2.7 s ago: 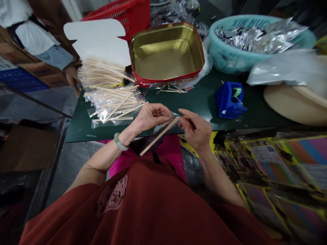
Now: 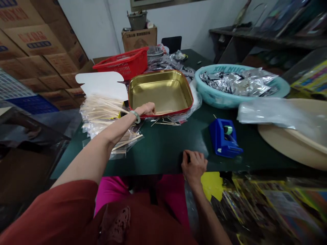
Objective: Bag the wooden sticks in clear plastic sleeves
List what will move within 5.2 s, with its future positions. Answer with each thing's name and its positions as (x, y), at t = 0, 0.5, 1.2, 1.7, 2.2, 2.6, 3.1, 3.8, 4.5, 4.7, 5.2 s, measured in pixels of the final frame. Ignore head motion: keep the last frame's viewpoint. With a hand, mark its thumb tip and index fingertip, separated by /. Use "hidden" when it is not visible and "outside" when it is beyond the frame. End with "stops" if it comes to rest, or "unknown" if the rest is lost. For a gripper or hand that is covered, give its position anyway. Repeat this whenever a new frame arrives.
pair of wooden sticks: (162, 112) (164, 103) (192, 146) (193, 145) (221, 156) (204, 155) (195, 148) (191, 146) (198, 147) (192, 146) (190, 150)
clear plastic sleeve: hidden hidden hidden hidden (151, 148) (148, 153) (153, 154) (155, 153) (154, 153) (156, 152) (160, 151)
left hand: (152, 116)/(153, 116) (156, 110)/(153, 111) (165, 148)/(166, 152) (139, 131)/(134, 129) (150, 147)/(151, 149) (155, 155)/(157, 153) (153, 156)/(158, 153) (156, 154)/(163, 151) (157, 152)/(157, 155) (156, 152)/(157, 155) (161, 149)/(162, 145)
right hand: (185, 152)/(183, 152) (185, 152)/(183, 153) (174, 145)/(173, 144) (180, 146)/(180, 146) (200, 150)/(195, 150) (185, 151)/(179, 152) (181, 149)/(177, 151) (178, 149)/(175, 152) (177, 145)/(174, 149) (173, 148)/(170, 150) (171, 149)/(168, 152)

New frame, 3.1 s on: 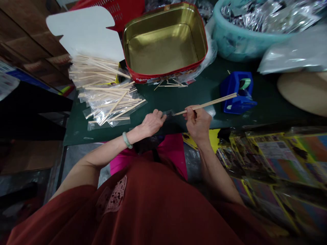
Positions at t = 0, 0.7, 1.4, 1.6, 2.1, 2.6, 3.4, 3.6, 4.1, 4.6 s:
pair of wooden sticks: (205, 105) (201, 103) (210, 102) (203, 102) (201, 106) (249, 101) (265, 89) (298, 94) (225, 86) (186, 104)
clear plastic sleeve: (157, 118) (160, 118) (159, 116) (161, 115) (166, 112) (195, 102) (204, 90) (228, 85) (176, 113) (170, 120)
left hand: (159, 120)/(163, 118) (162, 117)/(168, 115) (162, 115)/(162, 119) (162, 115)/(162, 119) (167, 111)/(168, 107) (162, 110)/(166, 113) (176, 94)/(179, 94) (154, 95)/(159, 92) (181, 106)/(177, 108) (174, 124)/(174, 122)
right hand: (189, 108)/(184, 111) (185, 108)/(182, 112) (186, 103)/(182, 108) (181, 107)/(177, 110) (179, 108)/(175, 112) (223, 96)/(219, 100) (242, 84)/(236, 89) (275, 83)/(266, 90) (193, 97)/(190, 101) (214, 82)/(207, 78)

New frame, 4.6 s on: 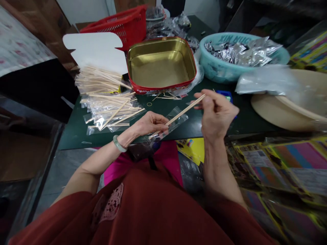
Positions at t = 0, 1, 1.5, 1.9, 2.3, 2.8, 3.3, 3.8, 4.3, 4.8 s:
pair of wooden sticks: (181, 113) (157, 142) (162, 144) (159, 133) (164, 139) (162, 149) (160, 151) (160, 151) (158, 144) (158, 148)
clear plastic sleeve: (168, 126) (157, 142) (164, 140) (161, 129) (166, 136) (162, 146) (161, 149) (161, 149) (160, 142) (158, 145)
left hand: (171, 130)/(171, 129) (167, 123)/(165, 131) (169, 125)/(171, 131) (166, 109)/(165, 115) (178, 114)/(174, 121) (170, 122)/(171, 119) (170, 123)/(171, 119) (167, 124)/(169, 125) (173, 125)/(164, 122) (170, 125)/(164, 123)
right hand: (203, 97)/(197, 94) (170, 120)/(166, 120) (197, 115)/(193, 117) (191, 159)/(195, 163) (171, 128)/(172, 122) (177, 125)/(171, 123) (178, 129)/(166, 126) (178, 128)/(166, 126) (189, 124)/(186, 112) (161, 129)/(165, 136)

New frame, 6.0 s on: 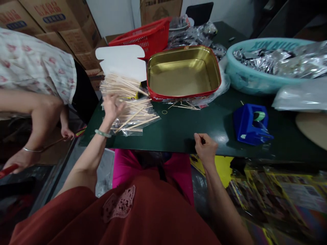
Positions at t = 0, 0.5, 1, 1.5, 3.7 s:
pair of wooden sticks: hidden hidden (192, 97) (189, 92) (177, 102)
left hand: (127, 108)/(122, 99) (137, 110)/(137, 104) (175, 105)/(172, 102) (175, 96)/(172, 100) (168, 103)/(167, 104)
right hand: (195, 133)/(195, 138) (196, 133)/(193, 138) (196, 134)/(193, 139) (196, 134)/(193, 139) (197, 131)/(202, 126)

